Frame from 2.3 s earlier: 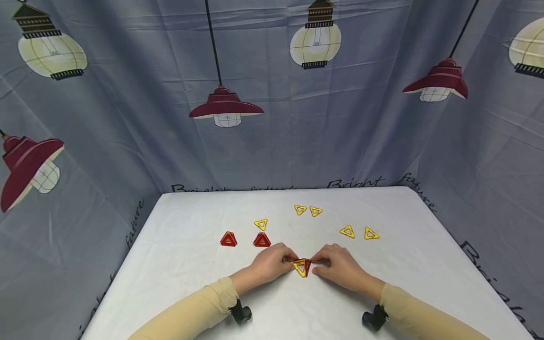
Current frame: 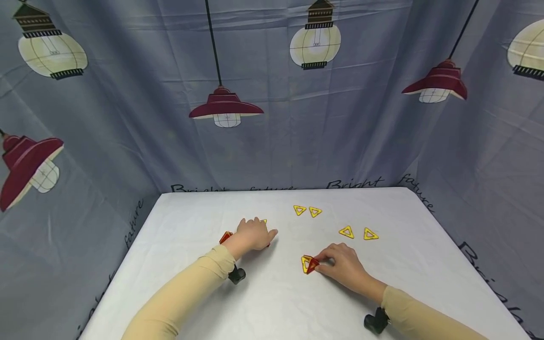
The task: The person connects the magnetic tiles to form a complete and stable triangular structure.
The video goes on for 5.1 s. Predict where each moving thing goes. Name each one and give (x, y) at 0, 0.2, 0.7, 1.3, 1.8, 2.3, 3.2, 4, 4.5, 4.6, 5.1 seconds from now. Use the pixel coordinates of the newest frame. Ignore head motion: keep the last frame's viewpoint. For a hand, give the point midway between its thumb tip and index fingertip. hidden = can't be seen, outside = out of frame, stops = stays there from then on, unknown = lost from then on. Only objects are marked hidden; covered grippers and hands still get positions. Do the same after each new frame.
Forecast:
yellow and red triangular tile: (264, 222) (264, 220) (283, 223) (293, 247) (280, 261) (274, 267) stops
left hand: (274, 229) (279, 232) (290, 233) (298, 259) (284, 272) (278, 274) (277, 268) stops

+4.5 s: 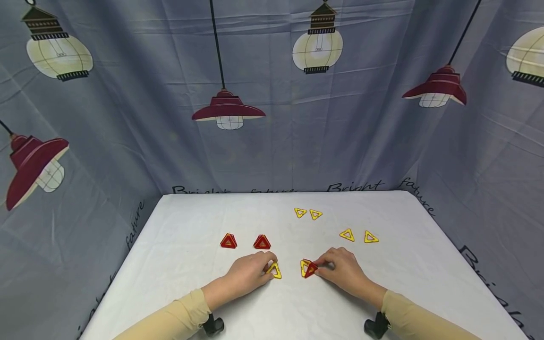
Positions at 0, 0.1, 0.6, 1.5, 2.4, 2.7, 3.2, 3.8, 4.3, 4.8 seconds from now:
red and yellow magnetic tile pyramid: (309, 268) (309, 268) (309, 268) (309, 268) (304, 267) (303, 267) (303, 267) (302, 263) (299, 252) (297, 242)
yellow and red triangular tile: (275, 270) (275, 270) (273, 270) (274, 267) (298, 265) (298, 264) (297, 265) (297, 260) hidden hidden
left hand: (280, 271) (280, 271) (278, 269) (283, 272) (304, 268) (306, 267) (306, 268) (304, 265) (300, 258) (299, 249)
right hand: (320, 270) (320, 270) (320, 270) (320, 270) (313, 271) (313, 272) (313, 272) (312, 268) (310, 257) (308, 247)

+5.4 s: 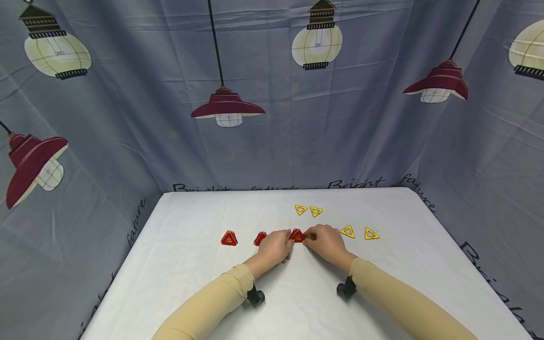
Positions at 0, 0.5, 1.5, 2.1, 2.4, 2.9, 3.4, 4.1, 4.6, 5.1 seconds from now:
left hand: (298, 238) (304, 240) (327, 264) (336, 269) (338, 268) (341, 264) (348, 259) (359, 246) (362, 246) (357, 253)
right hand: (309, 241) (318, 242) (346, 235) (360, 233) (365, 233) (373, 237) (376, 238) (376, 243) stops

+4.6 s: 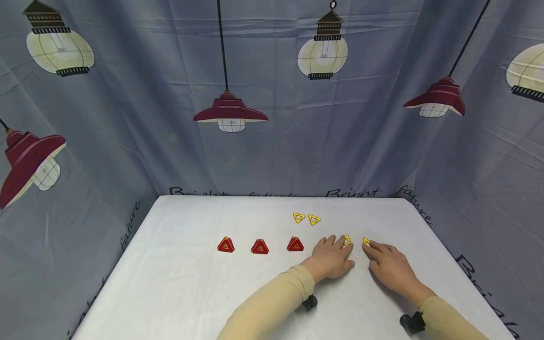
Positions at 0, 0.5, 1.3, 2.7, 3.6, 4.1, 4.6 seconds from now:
yellow and red triangular tile: (347, 240) (342, 246) (301, 273) (276, 275) stops
yellow and red triangular tile: (367, 243) (367, 242) (368, 242) (332, 258) (309, 281) stops
left hand: (360, 255) (356, 262) (309, 294) (282, 296) unknown
right hand: (374, 254) (374, 253) (374, 252) (340, 269) (313, 289) (311, 284) (310, 285)

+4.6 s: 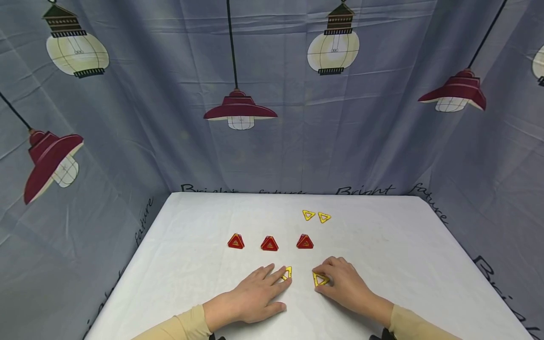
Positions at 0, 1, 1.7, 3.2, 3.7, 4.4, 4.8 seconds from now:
yellow and red triangular tile: (320, 280) (313, 279) (309, 276) (305, 275) (299, 275) stops
right hand: (319, 283) (313, 284) (310, 277) (307, 277) stops

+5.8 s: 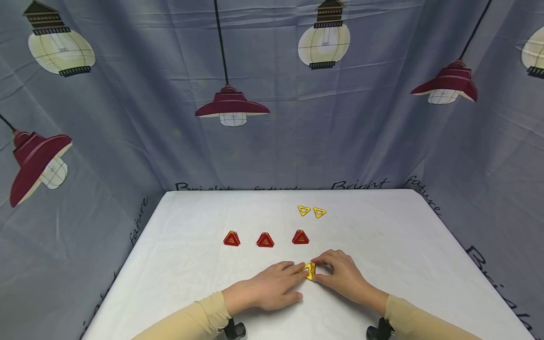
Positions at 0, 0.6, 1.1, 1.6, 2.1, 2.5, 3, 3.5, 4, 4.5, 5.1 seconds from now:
yellow and red triangular tile: (303, 211) (303, 211) (305, 210) (305, 209) (296, 216) (289, 227) (287, 242) (287, 261) (284, 273) (280, 271) (279, 271)
left hand: (312, 283) (304, 221) (306, 216) (307, 216) (298, 223) (292, 237) (288, 253) (287, 274) (282, 286) (279, 281) (284, 273)

